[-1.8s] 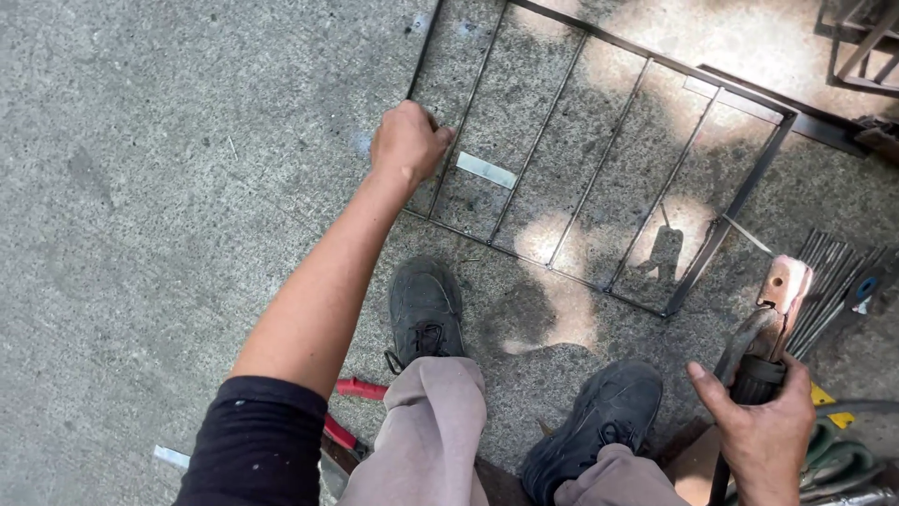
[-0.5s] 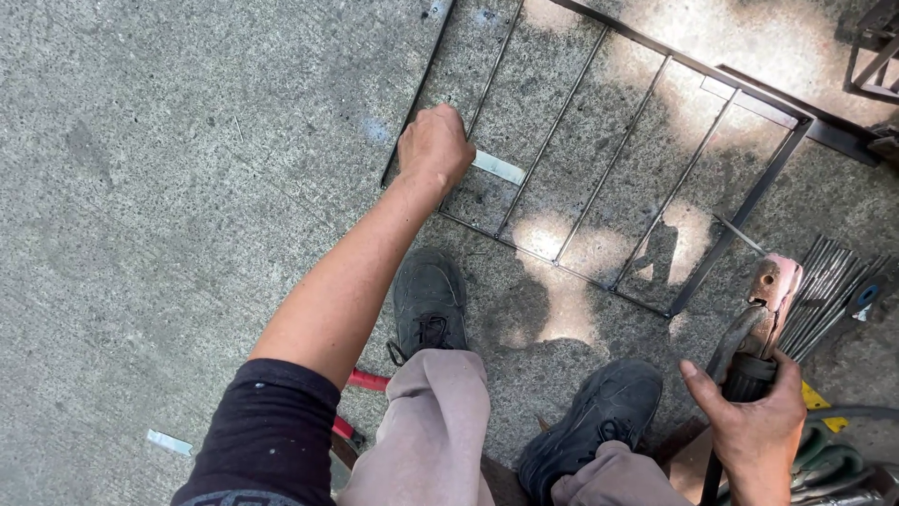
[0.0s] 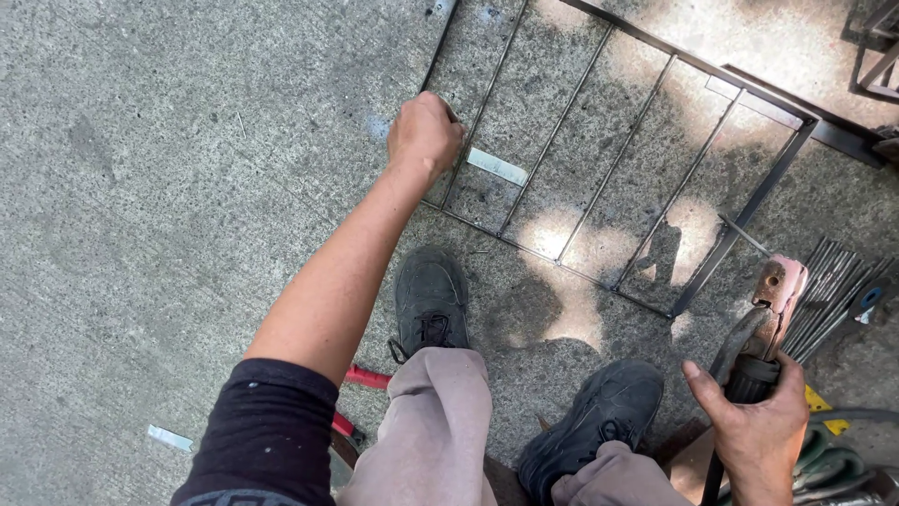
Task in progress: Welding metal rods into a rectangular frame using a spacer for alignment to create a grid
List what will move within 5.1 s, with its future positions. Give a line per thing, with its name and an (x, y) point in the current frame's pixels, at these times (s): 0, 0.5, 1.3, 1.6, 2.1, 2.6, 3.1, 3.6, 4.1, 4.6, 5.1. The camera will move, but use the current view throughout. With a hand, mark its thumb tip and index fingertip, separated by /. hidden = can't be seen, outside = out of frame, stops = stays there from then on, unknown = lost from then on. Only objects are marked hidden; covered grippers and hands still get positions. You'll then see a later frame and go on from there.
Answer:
welding electrode holder with pink tip: (764, 336) (754, 336) (749, 334) (745, 333) (749, 327) (727, 334) (729, 339) outside outside outside outside
thin steel rod: (486, 101) (488, 98) (488, 102) (484, 103) (479, 98) (483, 108) (476, 119) (562, 180) (649, 241) (736, 301) (736, 301)
left hand: (455, 133)/(448, 134) (454, 134)/(461, 138) (463, 138)/(468, 132) (468, 136)/(471, 130) (434, 141)/(440, 156) (437, 210)/(439, 208) (435, 216)/(433, 208) (581, 317)/(568, 307) (777, 375)/(757, 378) (796, 377)/(763, 375) (790, 373)/(764, 374)
right hand: (696, 370)/(761, 357) (688, 370)/(755, 355) (685, 372)/(746, 353) (681, 368)/(749, 350) (683, 366)/(751, 346) (663, 372)/(720, 354) (666, 380)/(721, 357) (888, 449)/outside (886, 469)/outside (849, 444)/outside (833, 441)/(890, 461)

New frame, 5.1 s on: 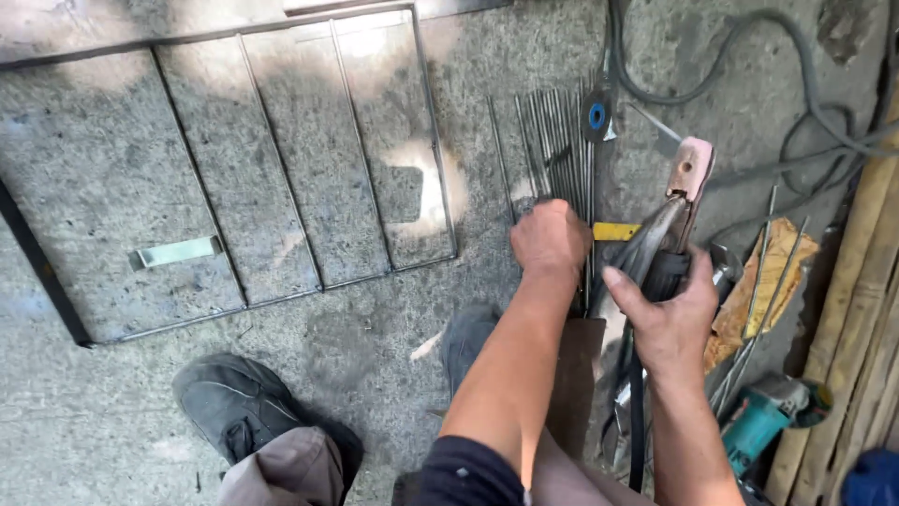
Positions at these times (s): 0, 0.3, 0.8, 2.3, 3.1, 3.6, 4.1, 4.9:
welding electrode holder with pink tip: (674, 232) (660, 219) (554, 225) (434, 257) (425, 269) (409, 275) (518, 237) (689, 151)
thin steel rod: hidden (528, 192) (33, 175) (92, 222) (105, 219) (110, 212) (119, 207) (82, 336)
left hand: (569, 225)/(562, 235) (526, 217)/(520, 232) (21, 215)/(7, 168) (102, 263)/(107, 258) (154, 323)/(148, 313) (157, 312)/(155, 304) (156, 328)/(153, 326) (140, 376)/(122, 370)
right hand: (607, 273)/(663, 249) (610, 268)/(653, 253) (548, 271)/(581, 223) (465, 295)/(495, 243) (458, 303)/(488, 250) (446, 305)/(478, 248) (527, 289)/(554, 251) (661, 192)/(666, 190)

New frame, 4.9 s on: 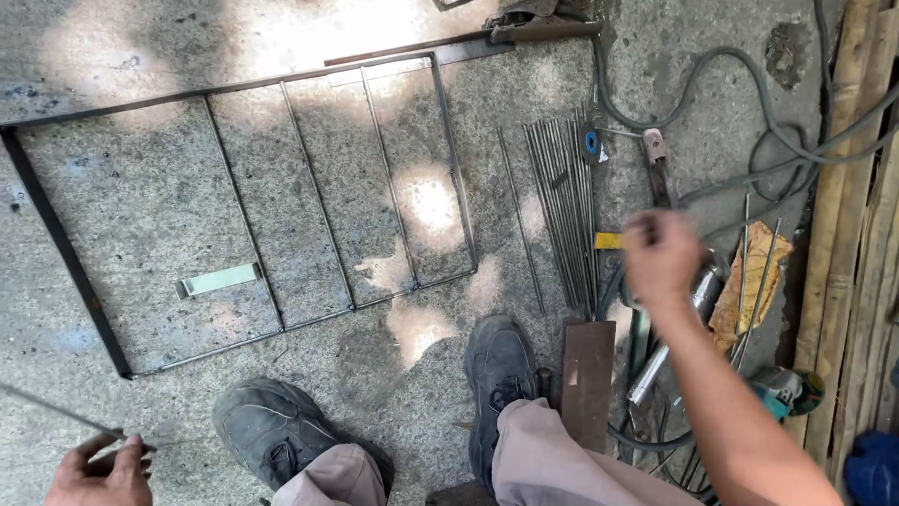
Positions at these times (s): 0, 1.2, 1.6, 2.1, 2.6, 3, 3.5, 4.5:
welding electrode holder with pink tip: (660, 190) (446, 360) stops
small flat metal spacer: (221, 280) hidden hidden (234, 284) (229, 286) (220, 292) (229, 296) (198, 291)
thin steel rod: (56, 409) outside outside outside outside outside outside (14, 443)
thin steel rod: hidden (125, 342) (126, 283) (144, 258) (148, 260) (142, 263) (155, 262) (96, 341)
left hand: (127, 447)/(106, 443) (85, 385)/(89, 379) (146, 344)/(152, 330) (158, 317)/(168, 301) (174, 313)/(178, 304) (165, 318)/(169, 305) (178, 312)/(185, 302) (36, 436)/(32, 436)
right hand: (634, 224)/(638, 221) (161, 388)/(167, 376) (154, 329)/(159, 322) (240, 288)/(236, 267) (245, 299)/(233, 283) (240, 304)/(228, 287) (250, 305)/(238, 291) (164, 390)/(157, 370)

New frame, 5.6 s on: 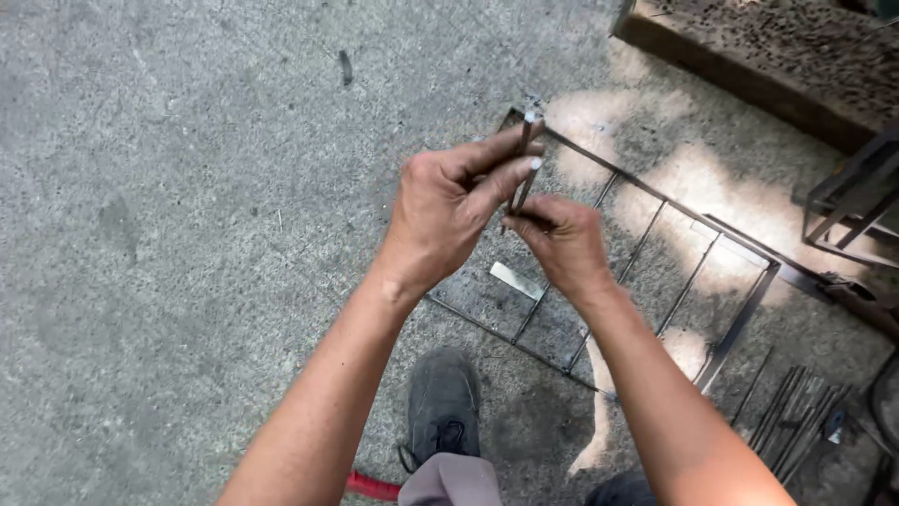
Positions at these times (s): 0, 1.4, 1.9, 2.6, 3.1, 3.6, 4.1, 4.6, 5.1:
thin steel rod: (521, 152) (540, 207) (668, 226) hidden hidden hidden hidden hidden hidden
thin steel rod: (524, 193) (556, 206) (675, 227) hidden hidden hidden hidden hidden hidden
thin steel rod: hidden hidden hidden hidden hidden (804, 480) outside (530, 188) (501, 214)
left hand: (523, 172)/(528, 136) (525, 226)/(536, 200) (661, 248)/(678, 229) (451, 275)/(452, 279) (525, 297)/(517, 294) (531, 300)/(523, 293) (595, 324)/(589, 315) (488, 247)/(492, 233) (477, 248)/(481, 238)
right hand: (509, 226)/(507, 212) (506, 230)/(509, 240) (663, 340)/(663, 331) (747, 478)/(754, 484) (776, 488)/(792, 485) (789, 475)/(800, 483) outside (533, 194)/(532, 196) (525, 209)/(524, 206)

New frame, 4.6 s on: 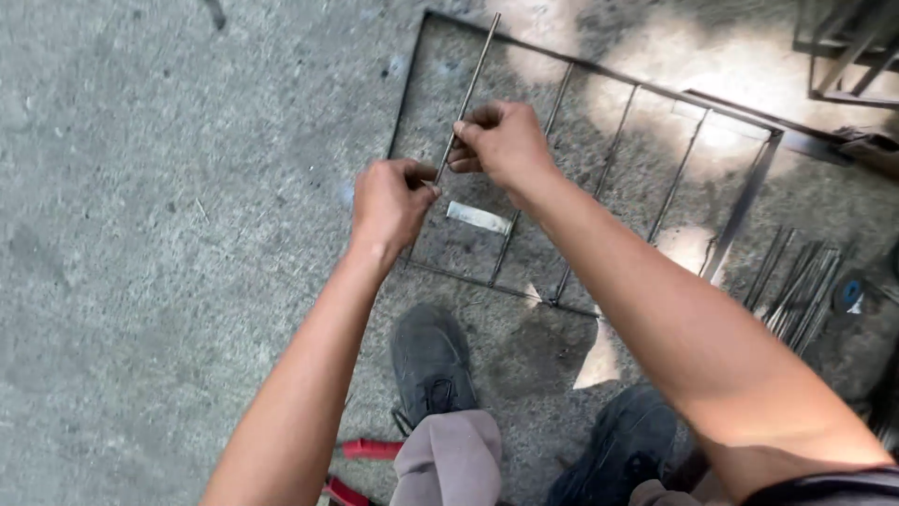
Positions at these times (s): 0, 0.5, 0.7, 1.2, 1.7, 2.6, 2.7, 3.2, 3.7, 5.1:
thin steel rod: (462, 115) (444, 152) (439, 153) (445, 155) (442, 167) (453, 156) stops
left hand: (432, 195)/(433, 178) (426, 198)/(428, 185) (427, 191)/(429, 181) (423, 187)/(432, 184) (405, 277)/(399, 259) (414, 274)/(412, 267) (415, 272)/(411, 267) (415, 265)/(412, 270) (408, 255)/(411, 252) (419, 269)/(413, 264)
right hand: (460, 123)/(463, 126) (462, 141)/(463, 137) (464, 156)/(466, 152) (444, 165)/(451, 165) (445, 157)/(457, 160) (454, 162)/(464, 170) (455, 162)/(464, 168) (456, 154)/(465, 158) (527, 199)/(532, 194) (480, 114)/(488, 126)

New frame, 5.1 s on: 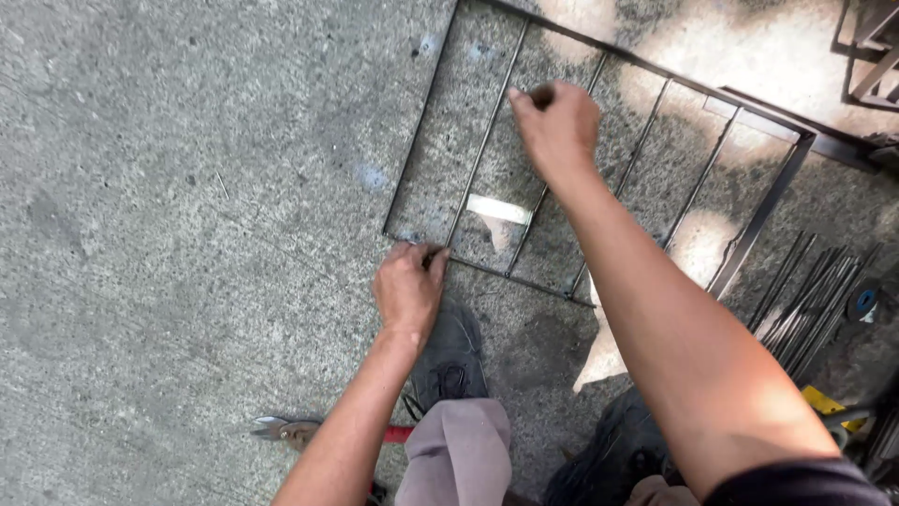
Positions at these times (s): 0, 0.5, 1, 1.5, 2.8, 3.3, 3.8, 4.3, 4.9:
thin steel rod: (487, 136) (485, 143) (478, 154) (478, 152) (491, 139) (479, 140) (484, 136) (484, 132) (473, 134)
left hand: (442, 256)/(436, 250) (439, 260)/(433, 258) (448, 89)/(426, 89) (489, 106)/(457, 74) (432, 220)/(421, 222) (453, 228)/(440, 222) (458, 214)/(452, 214) (466, 207)/(452, 204) (452, 209)/(434, 212)
right hand: (517, 95)/(524, 110) (511, 83)/(516, 89) (503, 70)/(518, 84) (508, 70)/(514, 84) (540, 148)/(549, 153) (515, 220)/(526, 227) (513, 226)/(527, 237) (509, 222)/(525, 227) (823, 335)/(841, 352)

